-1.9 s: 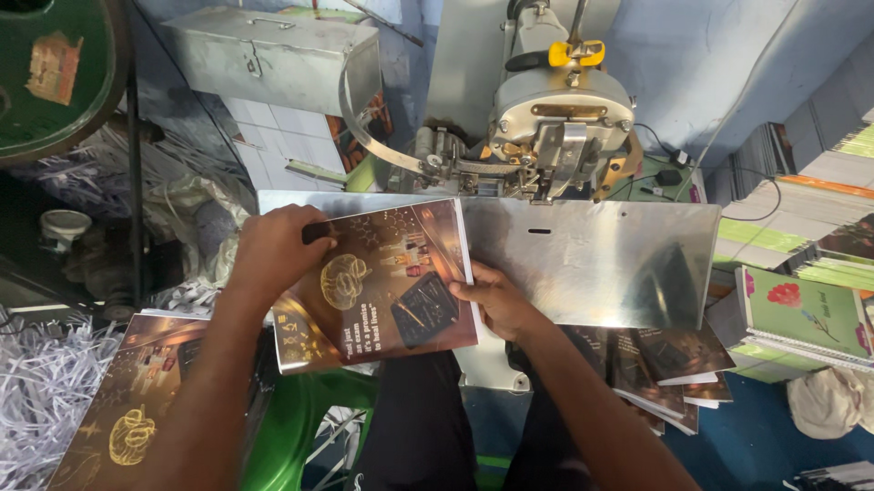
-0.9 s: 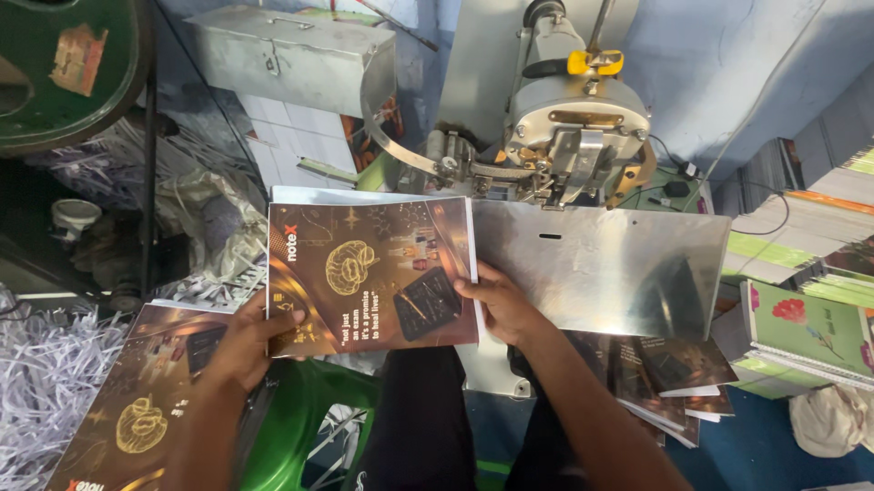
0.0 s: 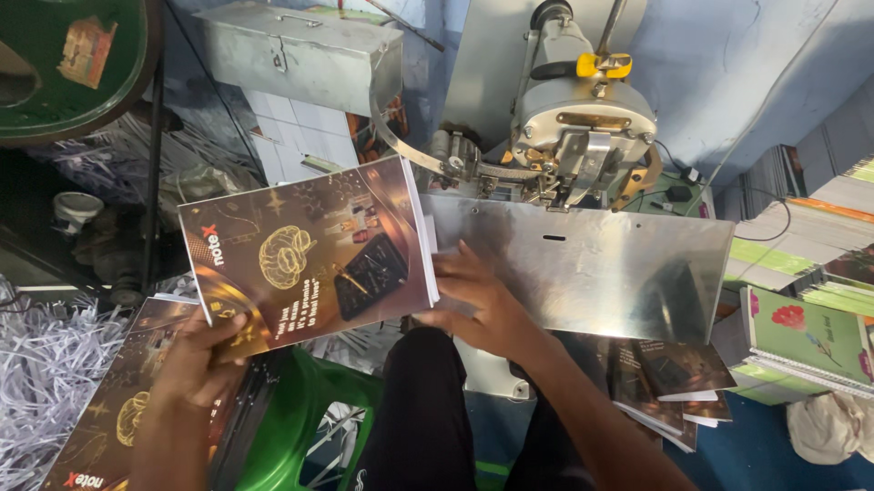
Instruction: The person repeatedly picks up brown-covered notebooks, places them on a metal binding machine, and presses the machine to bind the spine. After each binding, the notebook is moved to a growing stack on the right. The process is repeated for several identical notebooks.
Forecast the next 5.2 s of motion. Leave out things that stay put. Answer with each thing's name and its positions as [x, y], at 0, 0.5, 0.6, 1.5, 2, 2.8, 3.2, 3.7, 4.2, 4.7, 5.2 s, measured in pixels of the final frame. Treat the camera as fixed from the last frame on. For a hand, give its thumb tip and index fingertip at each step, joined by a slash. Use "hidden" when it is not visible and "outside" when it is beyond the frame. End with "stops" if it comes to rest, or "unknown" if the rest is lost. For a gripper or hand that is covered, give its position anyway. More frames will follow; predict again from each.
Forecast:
brown noteX notebook: [311, 256] [282, 257] [285, 248] [303, 237] [336, 250] [353, 256] [373, 257] [412, 260] [445, 262] [480, 265] [488, 264]
left hand: [243, 314]/[244, 292] [172, 283]/[188, 281] [139, 274]/[165, 272] [197, 202]/[204, 189] [263, 199]/[265, 193] [287, 203]/[268, 206] [309, 206]/[287, 213] [349, 209]/[332, 225] [382, 212]/[364, 221] [414, 215]/[391, 220] [426, 216]/[398, 215]
right hand: [432, 322]/[425, 291] [403, 303]/[393, 291] [400, 295]/[387, 285] [393, 241]/[386, 236] [422, 218]/[419, 227] [437, 222]/[446, 240] [458, 226]/[467, 243] [497, 229]/[503, 246] [531, 231]/[536, 246] [567, 235]/[571, 250] [577, 244]/[580, 202]

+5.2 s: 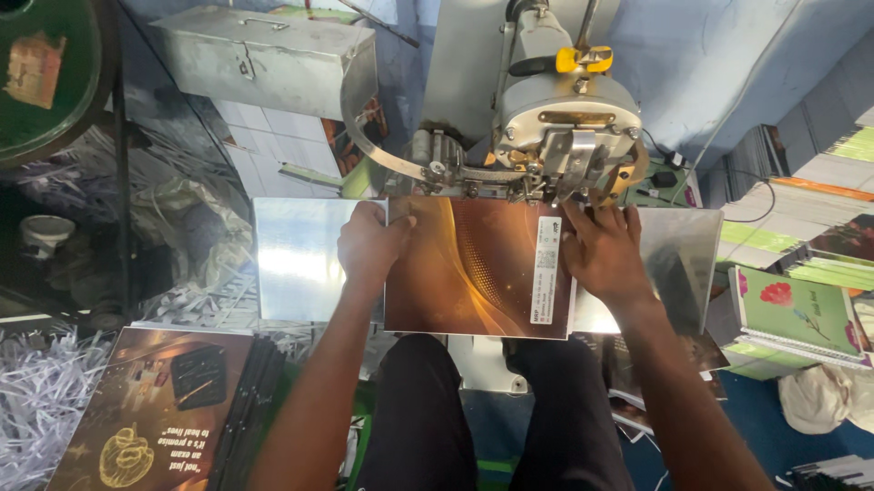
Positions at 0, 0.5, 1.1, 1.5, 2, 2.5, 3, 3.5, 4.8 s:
brown noteX notebook: [478, 266] [483, 267] [486, 267] [505, 268] [530, 269] [544, 269] [544, 270] [552, 271] [592, 271]
left hand: [412, 221]/[383, 221] [415, 222]/[388, 226] [420, 228]/[407, 205] [433, 236]/[421, 207] [456, 240]/[448, 206] [468, 241]/[461, 208] [471, 243]/[461, 206] [478, 243]/[471, 208] [504, 249]/[507, 219]
right hand: [567, 240]/[567, 197] [569, 249]/[571, 198] [558, 241]/[572, 197] [577, 242]/[592, 200] [604, 241]/[619, 202] [616, 242]/[632, 205] [618, 244]/[634, 205] [615, 237]/[640, 202] [562, 224]/[578, 199]

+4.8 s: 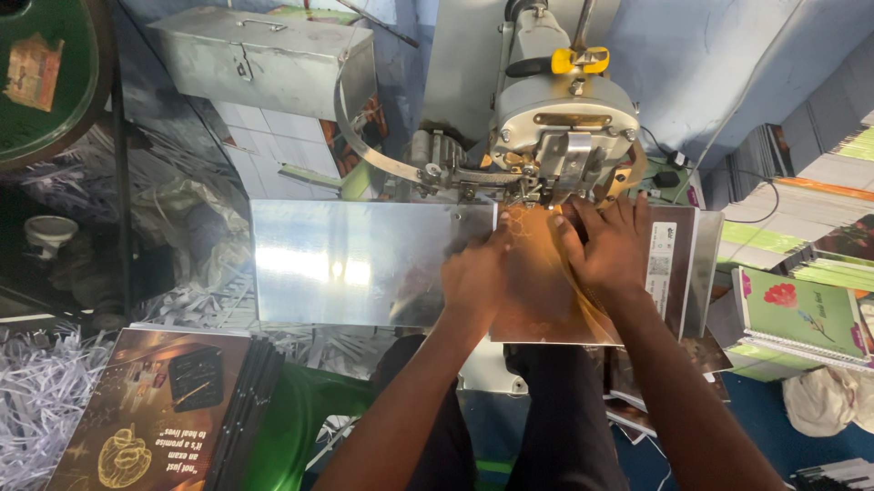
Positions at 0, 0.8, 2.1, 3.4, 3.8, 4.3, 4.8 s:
brown noteX notebook: [591, 273] [602, 275] [623, 278] [766, 227] [836, 169] [724, 232] [720, 246]
left hand: [503, 251]/[506, 221] [516, 252]/[518, 223] [536, 282]/[526, 221] [571, 292]/[564, 286] [579, 308]/[571, 306] [580, 304]/[573, 302] [627, 246]/[625, 258]
right hand: [560, 225]/[577, 200] [571, 225]/[590, 196] [641, 257]/[632, 197] [824, 240]/[862, 223] outside [720, 265]/[707, 233] [651, 270]/[677, 238]

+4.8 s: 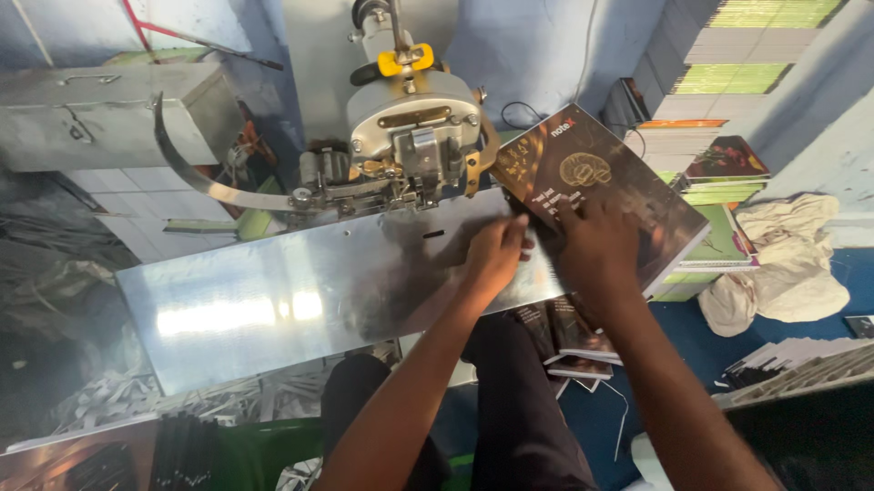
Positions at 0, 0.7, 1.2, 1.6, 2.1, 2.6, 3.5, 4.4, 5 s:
brown noteX notebook: [601, 198] [590, 202] [594, 212] [594, 213] [634, 207] [702, 201] [602, 313] stops
left hand: [526, 218]/[530, 229] [532, 206]/[536, 225] [531, 207]/[535, 227] [532, 207]/[539, 223] [529, 206]/[538, 223] [531, 215]/[537, 226] [530, 218]/[537, 229] [479, 237]/[463, 233] [461, 257]/[449, 238]
right hand: [549, 235]/[563, 200] [547, 269]/[562, 232] [631, 279]/[664, 277] [636, 287]/[635, 273] [666, 281]/[675, 259] [717, 266]/[725, 249] [689, 259]/[683, 266] [537, 204]/[539, 181] [482, 235]/[484, 197]

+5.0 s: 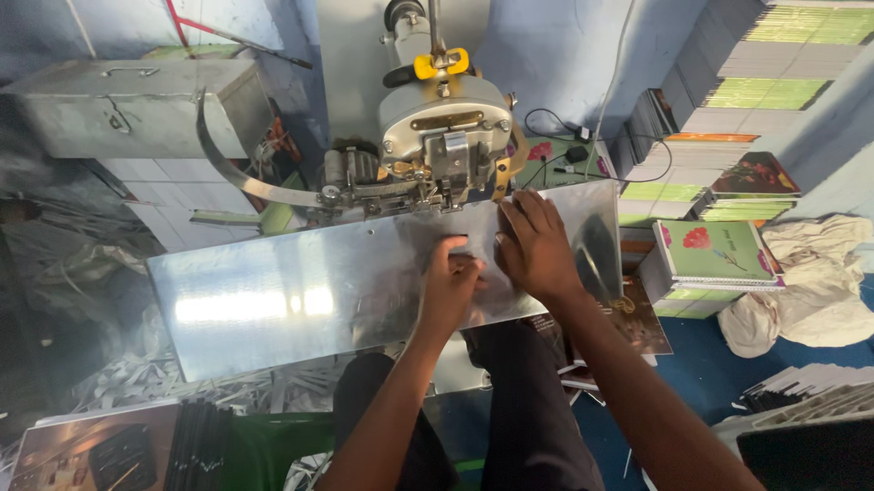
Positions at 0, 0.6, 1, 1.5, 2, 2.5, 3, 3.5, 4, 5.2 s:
brown noteX notebook: [89, 471] [89, 471] [89, 471] [89, 471] outside outside outside outside [141, 476] [258, 364]
left hand: [479, 261]/[468, 242] [393, 285]/[387, 264] [288, 307]/[279, 296] [211, 395]/[184, 382] [198, 438]/[145, 429] [197, 470]/[166, 440] [189, 448]/[178, 421] [252, 422]/[239, 382] [305, 413]/[301, 375] [237, 310]/[212, 275]
right hand: [502, 240]/[506, 203] [455, 267]/[439, 234] [459, 268]/[441, 233] [463, 267]/[442, 232] [466, 263]/[446, 232] [457, 266]/[447, 230] [336, 338]/[334, 304] [258, 347]/[259, 350] [307, 355]/[303, 346] [394, 308]/[383, 294]

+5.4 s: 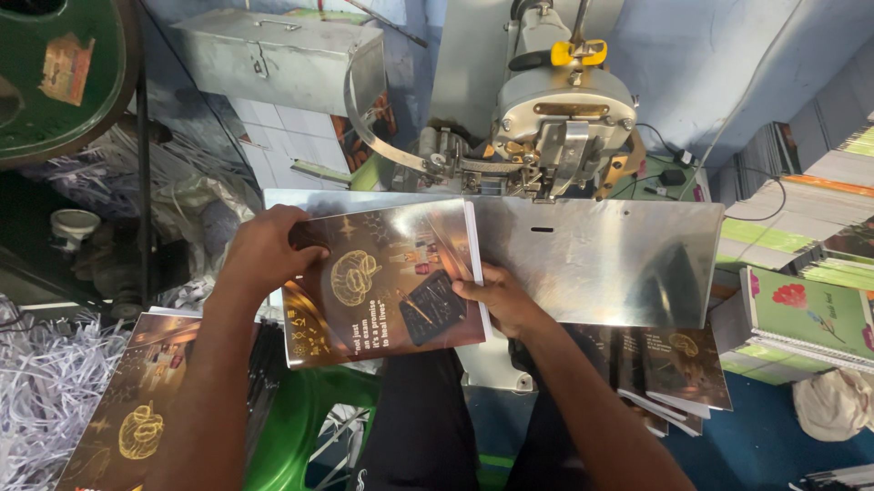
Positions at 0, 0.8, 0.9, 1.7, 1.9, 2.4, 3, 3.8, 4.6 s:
brown noteX notebook: [382, 284] [384, 280] [381, 283] [363, 275] [353, 273] [314, 275] [277, 269] [274, 236] [332, 252]
left hand: [321, 255]/[305, 220] [320, 251]/[302, 222] [313, 249]/[294, 222] [292, 308]/[293, 288] [285, 310]/[282, 294] [250, 322]/[251, 298] [198, 318]/[200, 306] [131, 260]/[170, 243] [260, 205]/[258, 200]
right hand: [457, 287]/[448, 272] [459, 286]/[450, 271] [459, 287]/[449, 271] [448, 279]/[437, 259] [439, 275]/[429, 258] [441, 267]/[430, 243] [398, 307]/[394, 297] [382, 271]/[390, 271] [422, 220]/[415, 221]

